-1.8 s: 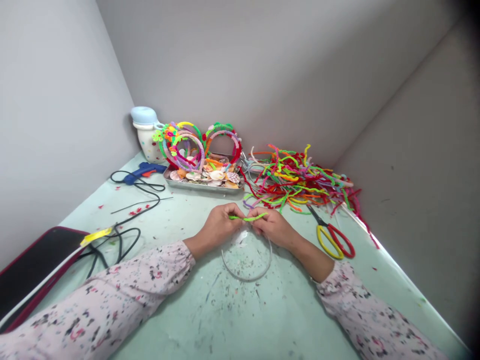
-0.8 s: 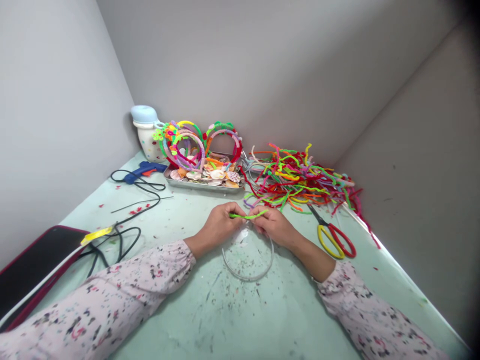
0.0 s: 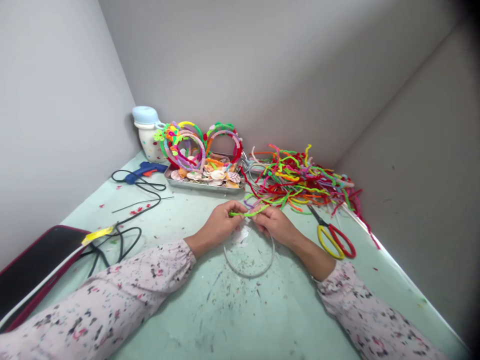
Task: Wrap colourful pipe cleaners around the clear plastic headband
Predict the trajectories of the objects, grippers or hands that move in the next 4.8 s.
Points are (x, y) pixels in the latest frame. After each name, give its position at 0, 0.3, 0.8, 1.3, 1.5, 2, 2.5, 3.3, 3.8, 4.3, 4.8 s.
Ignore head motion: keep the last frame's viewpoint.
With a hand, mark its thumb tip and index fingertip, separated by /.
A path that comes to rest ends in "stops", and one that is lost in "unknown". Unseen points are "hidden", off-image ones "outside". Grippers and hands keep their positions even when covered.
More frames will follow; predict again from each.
lime green pipe cleaner: (249, 214) (249, 215) (250, 217) (251, 218) (251, 217) (253, 218) (256, 221) (255, 222) (254, 225) (252, 226) (250, 224)

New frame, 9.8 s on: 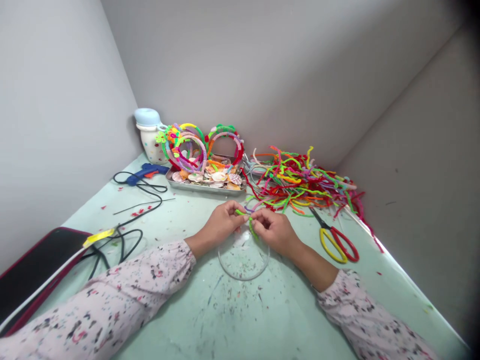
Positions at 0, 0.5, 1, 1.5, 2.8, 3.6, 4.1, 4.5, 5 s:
clear plastic headband: (244, 279) (243, 280) (244, 280) (243, 279) (243, 283) (246, 280) (254, 272) (253, 267) (260, 273)
right hand: (254, 223)/(251, 220) (253, 223)/(248, 219) (252, 222)/(248, 218) (252, 221)/(252, 227) (252, 220)/(254, 227) (254, 218)/(252, 219) (261, 208)/(255, 212) (256, 214)/(252, 212) (253, 218)/(250, 214)

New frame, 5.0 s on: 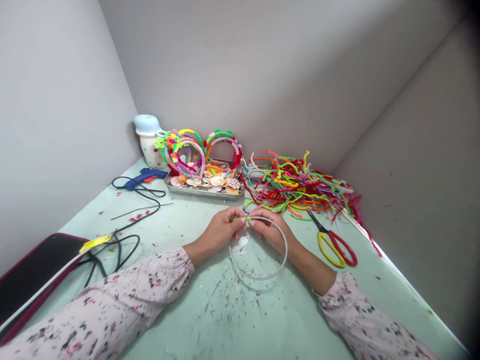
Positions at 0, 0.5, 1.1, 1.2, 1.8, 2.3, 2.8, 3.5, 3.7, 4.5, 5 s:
clear plastic headband: (258, 278) (256, 277) (253, 277) (252, 277) (248, 281) (252, 277) (255, 272) (257, 284) stops
lime green pipe cleaner: (249, 219) (249, 219) (248, 220) (248, 220) (248, 222) (247, 217) (247, 209) (252, 218) stops
left hand: (247, 219)/(247, 222) (248, 219)/(246, 223) (248, 219)/(245, 226) (249, 220)/(245, 226) (249, 222)/(246, 226) (247, 216)/(245, 220) (244, 212)/(242, 214) (249, 221)/(246, 223) (249, 222)/(247, 224) (249, 220)/(245, 233) (249, 220)/(247, 229)
right hand: (251, 223)/(248, 218) (250, 223)/(248, 220) (253, 223)/(248, 220) (254, 223)/(248, 221) (257, 225)/(247, 223) (255, 221)/(250, 213) (258, 216)/(256, 217) (260, 213)/(252, 226) (259, 216)/(252, 225) (260, 217)/(252, 221) (257, 219)/(255, 228)

